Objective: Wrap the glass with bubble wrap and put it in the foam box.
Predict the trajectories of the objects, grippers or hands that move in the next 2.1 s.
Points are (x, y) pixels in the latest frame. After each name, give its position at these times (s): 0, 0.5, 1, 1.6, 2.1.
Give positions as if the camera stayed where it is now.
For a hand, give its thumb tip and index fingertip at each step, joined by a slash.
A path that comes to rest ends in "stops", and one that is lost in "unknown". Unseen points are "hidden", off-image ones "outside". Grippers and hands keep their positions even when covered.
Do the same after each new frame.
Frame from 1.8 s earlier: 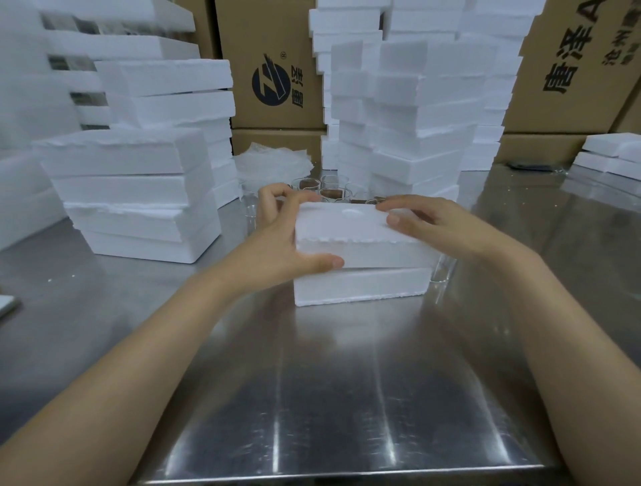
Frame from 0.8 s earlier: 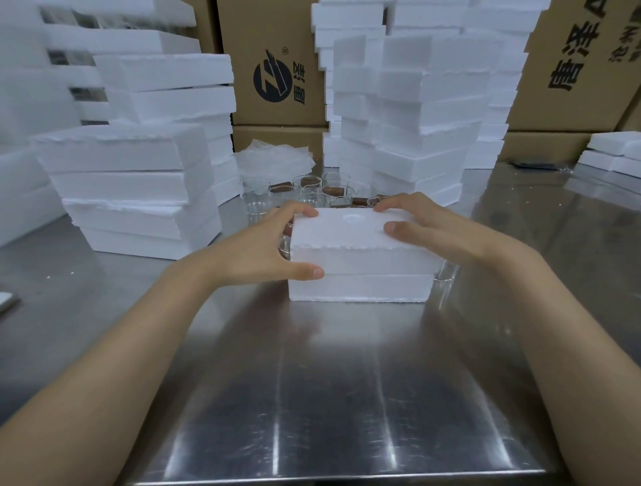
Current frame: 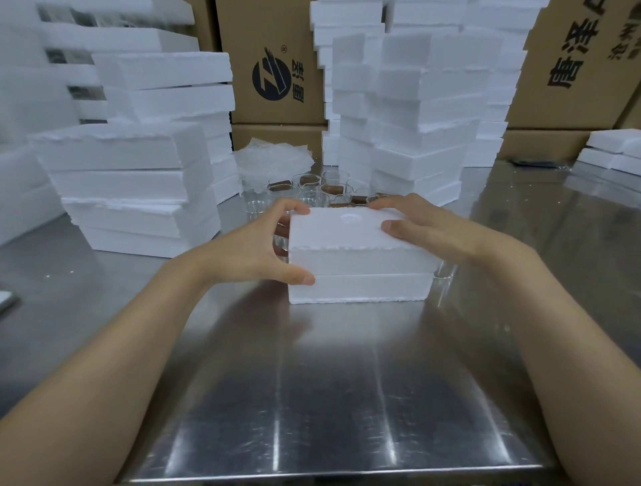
closed white foam box: (362, 255) (363, 259) (356, 228) (111, 86) (105, 90)
left hand: (312, 279)/(311, 212) (317, 288)/(313, 208) (284, 261)/(284, 177) (40, 112)/(33, 39) (8, 16)/outside
right hand: (380, 221)/(365, 204) (382, 226)/(389, 216) (421, 156)/(433, 159) (402, 187)/(419, 165) (392, 187)/(401, 168)

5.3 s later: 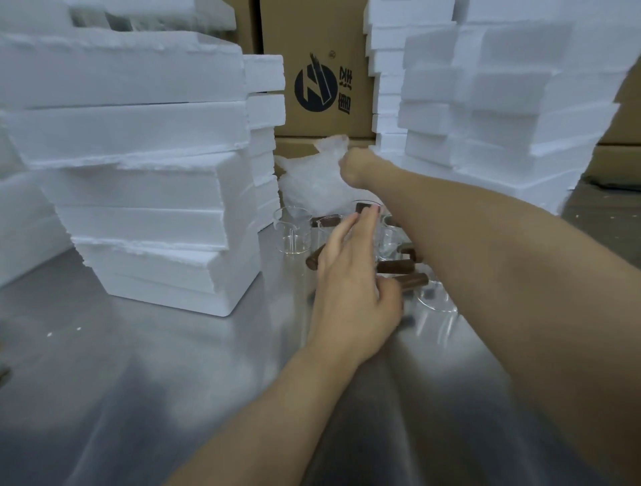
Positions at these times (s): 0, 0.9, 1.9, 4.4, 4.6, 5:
glass cup with wooden handle: (438, 290) (449, 284) (491, 228) (429, 264) (387, 237) (396, 237)
bubble wrap sheet: (320, 172) (370, 185) (356, 198) (475, 329) (438, 266) (451, 225)
left hand: (379, 278)/(372, 203) (289, 207)/(271, 201) (279, 163)/(288, 154) (492, 297)/(433, 233) (445, 250)/(389, 222) (445, 243)/(410, 210)
right hand: (349, 161)/(350, 163) (441, 281)/(446, 262) (541, 191)/(531, 231) unknown

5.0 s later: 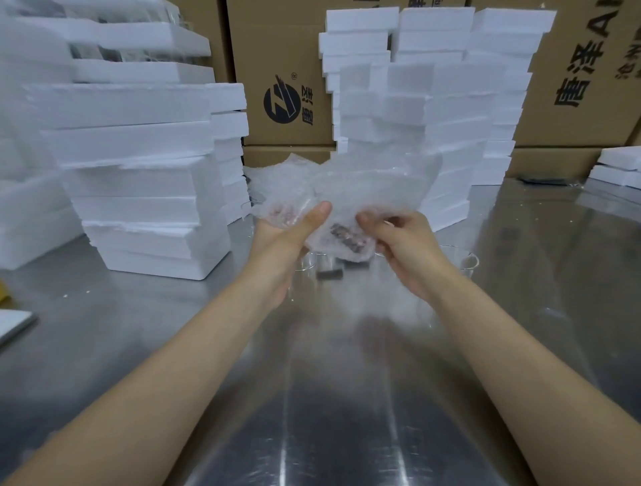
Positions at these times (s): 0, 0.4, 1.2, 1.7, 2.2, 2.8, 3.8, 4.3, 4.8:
glass cup with wooden handle: (312, 210) (326, 216) (343, 233) (327, 222) (354, 235) (346, 240) (324, 226) (349, 234) (337, 223)
bubble wrap sheet: (346, 200) (356, 205) (355, 233) (331, 224) (356, 239) (346, 243) (324, 226) (349, 232) (339, 220)
left hand: (333, 209)/(323, 193) (357, 236)/(323, 199) (373, 260)/(377, 219) (359, 239)/(337, 204) (382, 253)/(356, 192) (343, 219)/(358, 206) (301, 220)/(300, 190) (355, 239)/(334, 218) (329, 211)/(337, 215)
right hand: (354, 217)/(352, 213) (356, 233)/(357, 230) (346, 234)/(341, 212) (354, 217)/(331, 220) (344, 250)/(325, 226) (347, 221)/(338, 196) (336, 232)/(335, 196) (360, 237)/(349, 207) (337, 217)/(333, 200)

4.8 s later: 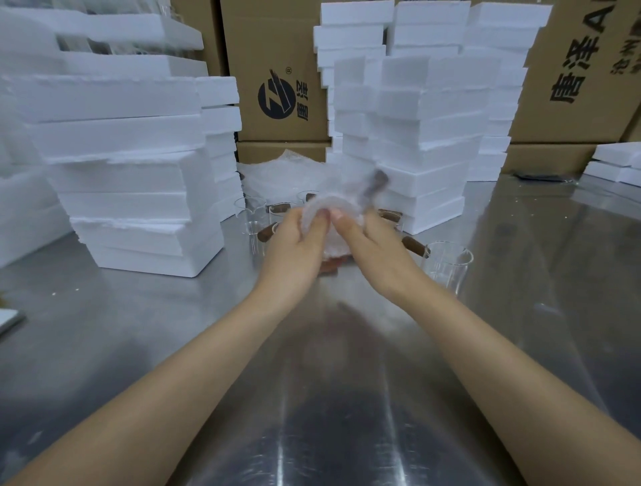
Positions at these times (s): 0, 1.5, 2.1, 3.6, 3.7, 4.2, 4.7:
glass cup with wooden handle: (330, 218) (332, 247) (333, 247) (314, 212) (315, 211) (260, 180) (322, 209)
bubble wrap sheet: (333, 215) (333, 240) (335, 237) (314, 210) (315, 209) (259, 175) (322, 206)
white foam box base: (439, 73) (439, 73) (439, 73) (419, 74) (420, 70) (369, 60) (363, 204)
left hand: (322, 206)/(330, 211) (328, 229)/(327, 228) (333, 228)/(334, 246) (309, 242)/(309, 242) (309, 240)/(311, 241) (277, 190)/(276, 196) (327, 231)/(319, 229)
right hand: (330, 212)/(327, 195) (345, 232)/(333, 231) (338, 236)/(330, 230) (406, 72)/(417, 56) (408, 66)/(419, 50) (451, 68)/(457, 58) (390, 185)/(385, 162)

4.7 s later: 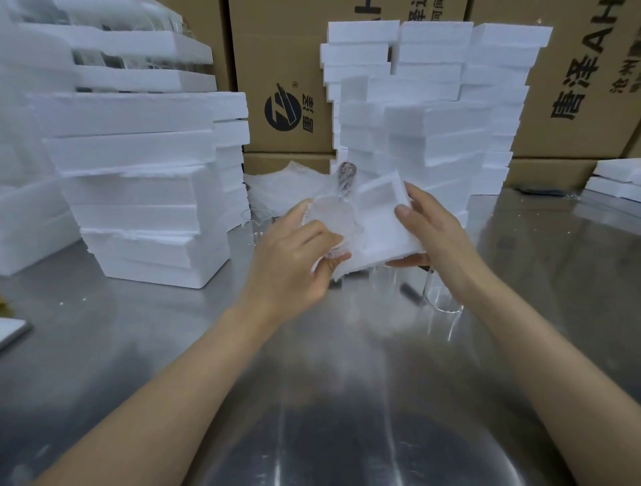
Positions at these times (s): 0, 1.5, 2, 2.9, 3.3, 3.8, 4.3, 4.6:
glass cup with wooden handle: (330, 224) (337, 280) (338, 282) (330, 281) (330, 281) hidden hidden hidden
bubble wrap sheet: (330, 221) (337, 279) (338, 281) (330, 280) (330, 280) hidden hidden hidden
white foam box base: (376, 225) (364, 305) (361, 306) (361, 306) (361, 306) (361, 306) (365, 313) (364, 313)
white foam box lid: (437, 118) (437, 118) (437, 118) (368, 175) (360, 208) (364, 272) stops
left hand: (335, 246)/(327, 244) (358, 293)/(362, 263) (348, 290)/(361, 268) (306, 200)/(290, 188) (307, 199)/(283, 196) (336, 316)/(335, 239) (329, 317)/(329, 244) (329, 323)/(324, 244)
right hand: (398, 203)/(393, 179) (405, 267)/(391, 253) (422, 158)/(434, 116) (416, 205)/(436, 158) (429, 209)/(413, 176) (404, 242)/(380, 237) (399, 224)/(380, 237) (393, 229)/(381, 242)

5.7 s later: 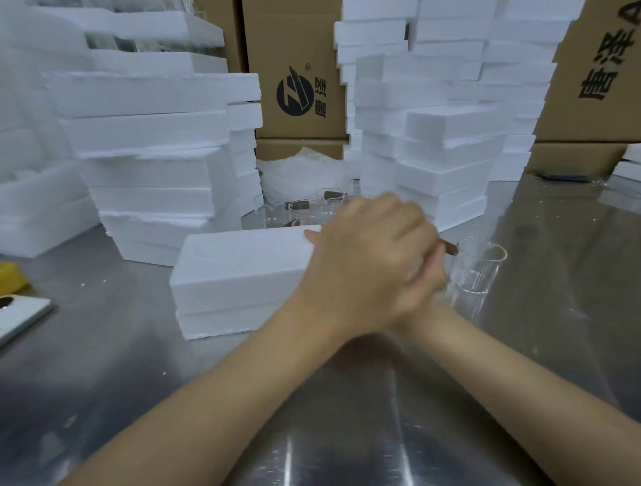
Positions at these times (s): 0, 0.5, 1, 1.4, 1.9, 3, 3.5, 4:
white foam box base: hidden hidden (220, 285) (234, 286) (241, 272) (243, 266) stops
white foam box lid: hidden hidden (200, 252) (227, 247) (237, 235) stops
bubble wrap sheet: hidden hidden hidden hidden hidden (286, 171) (296, 166) (295, 139)
left hand: (433, 236)/(414, 245) (385, 257)/(376, 267) (241, 143)/(228, 105) (141, 172)/(113, 159) (185, 193)/(142, 166) (380, 300)/(386, 290) unknown

